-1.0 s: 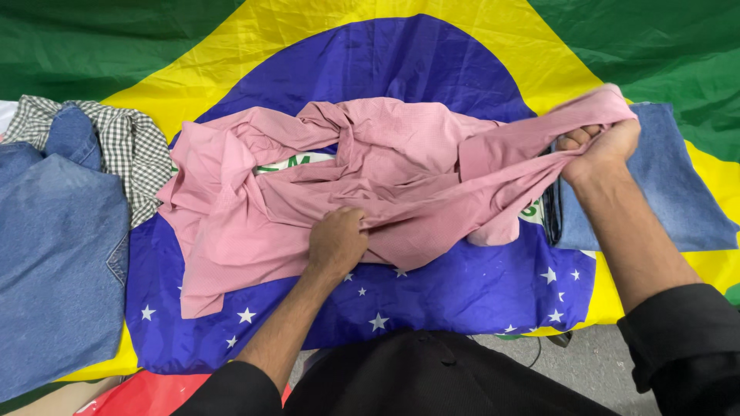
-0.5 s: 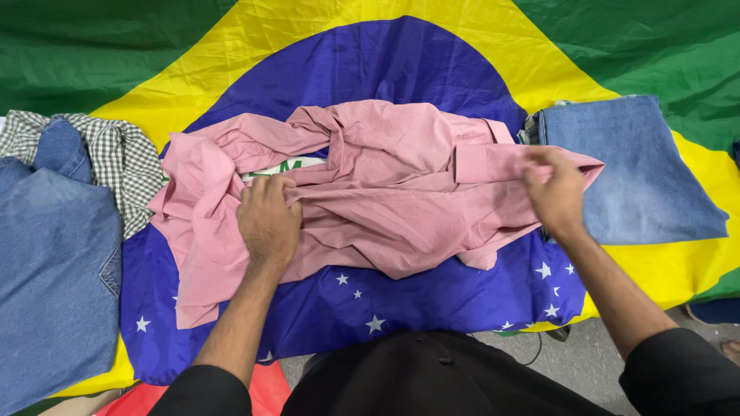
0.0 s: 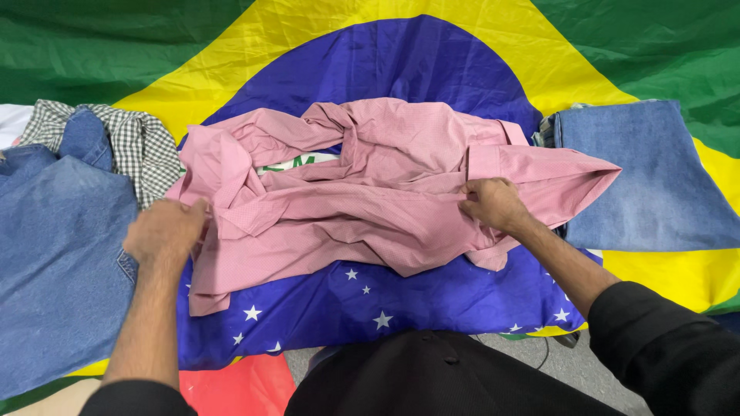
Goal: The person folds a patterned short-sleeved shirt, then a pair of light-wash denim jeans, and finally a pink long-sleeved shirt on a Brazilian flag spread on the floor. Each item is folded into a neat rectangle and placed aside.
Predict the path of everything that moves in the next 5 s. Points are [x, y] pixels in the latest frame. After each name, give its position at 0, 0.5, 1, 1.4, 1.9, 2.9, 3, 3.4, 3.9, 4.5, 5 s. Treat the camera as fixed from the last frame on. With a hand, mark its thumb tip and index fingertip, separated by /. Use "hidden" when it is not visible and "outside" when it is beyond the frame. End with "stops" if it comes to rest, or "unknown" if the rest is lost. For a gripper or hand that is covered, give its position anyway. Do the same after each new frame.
pink long-sleeved shirt: [370, 202] [363, 202] [358, 188] [364, 202] [362, 189] [349, 188] [346, 189] [355, 205] [361, 208] [362, 202] [369, 150]
left hand: [202, 200]/[186, 214] [254, 191]/[248, 210] [190, 94]/[190, 118] [194, 122]/[188, 140] [214, 143]/[176, 138] [173, 179]/[144, 155] [161, 174]/[138, 149] [169, 178]/[172, 171] [212, 290]/[195, 240] [183, 252]/[173, 245] [193, 91]/[206, 99]
right hand: [462, 205]/[464, 195] [476, 184]/[483, 188] [499, 177]/[507, 174] [511, 233]/[514, 208] [614, 155]/[621, 139] [476, 196]/[483, 194] [503, 169]/[507, 172] [543, 175]/[552, 192] [541, 196]/[543, 220] [550, 210]/[567, 224] [592, 76]/[544, 102]

